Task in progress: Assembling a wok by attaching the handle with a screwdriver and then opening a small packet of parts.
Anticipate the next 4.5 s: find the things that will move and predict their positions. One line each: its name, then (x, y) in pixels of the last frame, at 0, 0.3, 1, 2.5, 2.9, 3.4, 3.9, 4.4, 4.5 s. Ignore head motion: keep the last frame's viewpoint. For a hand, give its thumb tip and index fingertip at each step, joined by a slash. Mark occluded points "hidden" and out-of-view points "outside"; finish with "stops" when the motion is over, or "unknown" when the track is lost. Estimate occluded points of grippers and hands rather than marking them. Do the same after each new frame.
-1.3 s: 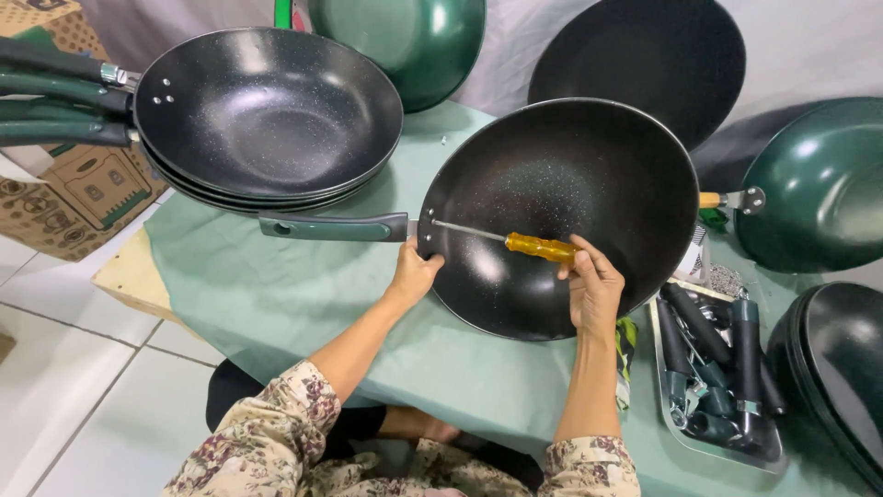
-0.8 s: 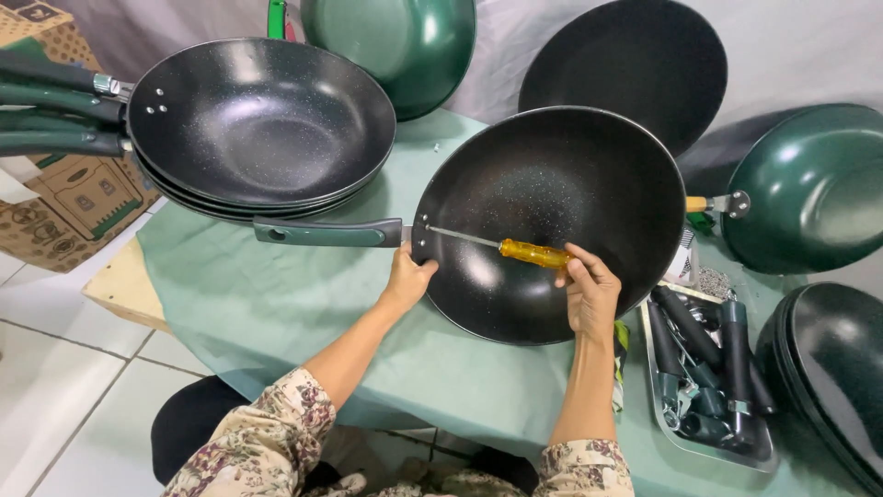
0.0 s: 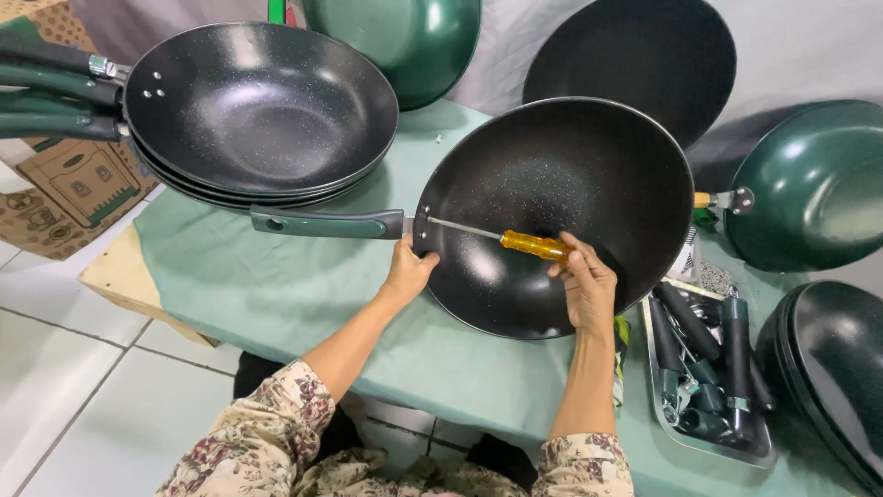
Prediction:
black wok with green handle: (553, 218) (552, 219) (553, 215) (588, 224) stops
yellow-handled screwdriver: (509, 239) (509, 241) (509, 238) (535, 234) (533, 239) stops
left hand: (436, 253)/(436, 249) (437, 253)/(437, 248) (438, 251)/(439, 245) (459, 246)/(456, 248) (453, 254)/(449, 264) stops
right hand: (571, 252)/(569, 235) (572, 255)/(573, 236) (572, 251)/(568, 237) (595, 250)/(592, 234) (592, 259)/(599, 234) (592, 256)/(591, 236) (595, 259)/(598, 240) stops

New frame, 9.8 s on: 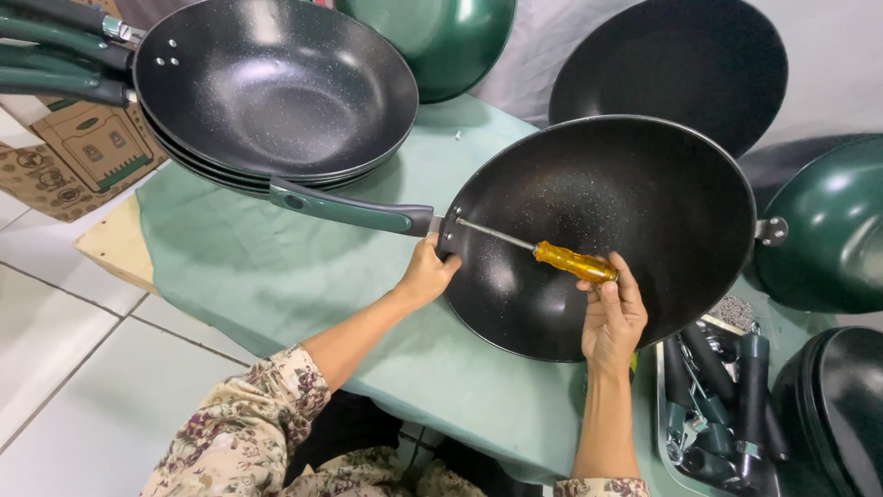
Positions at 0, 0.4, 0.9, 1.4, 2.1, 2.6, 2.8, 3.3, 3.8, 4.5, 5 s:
left hand: (456, 257)/(455, 259) (456, 257)/(454, 259) (455, 258)/(455, 261) (455, 259)/(458, 258) (460, 263)/(463, 213) (463, 263)/(466, 219) (462, 263)/(466, 220) (466, 261)/(474, 238) (469, 257)/(471, 251) stops

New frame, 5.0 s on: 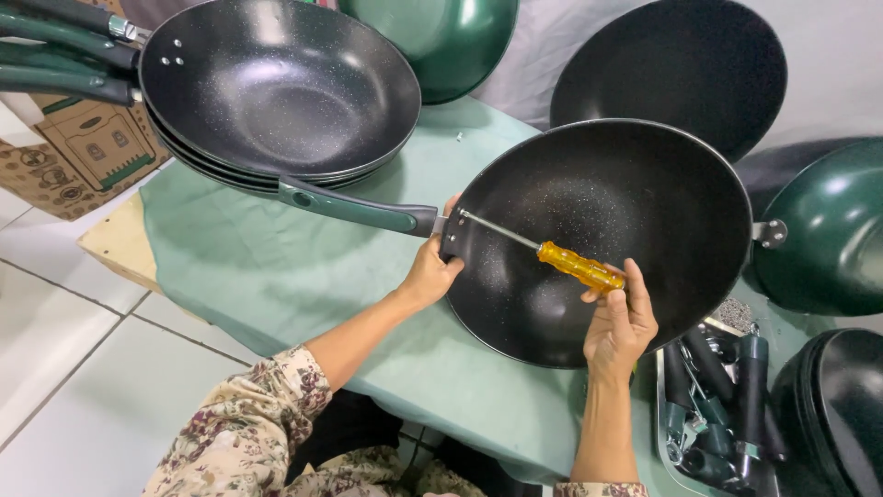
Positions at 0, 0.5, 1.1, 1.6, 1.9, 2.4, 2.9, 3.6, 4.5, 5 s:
left hand: (470, 256)/(475, 247) (457, 258)/(462, 247) (457, 256)/(458, 249) (455, 255)/(457, 249) (463, 257)/(463, 252) (470, 256)/(473, 250) (469, 262)/(479, 225) (476, 251)/(481, 244) (464, 258)/(466, 251) (474, 250)/(475, 244)
right hand: (615, 288)/(633, 261) (610, 285)/(623, 259) (609, 283)/(621, 261) (609, 282)/(614, 262) (617, 285)/(622, 264) (626, 286)/(625, 268) stops

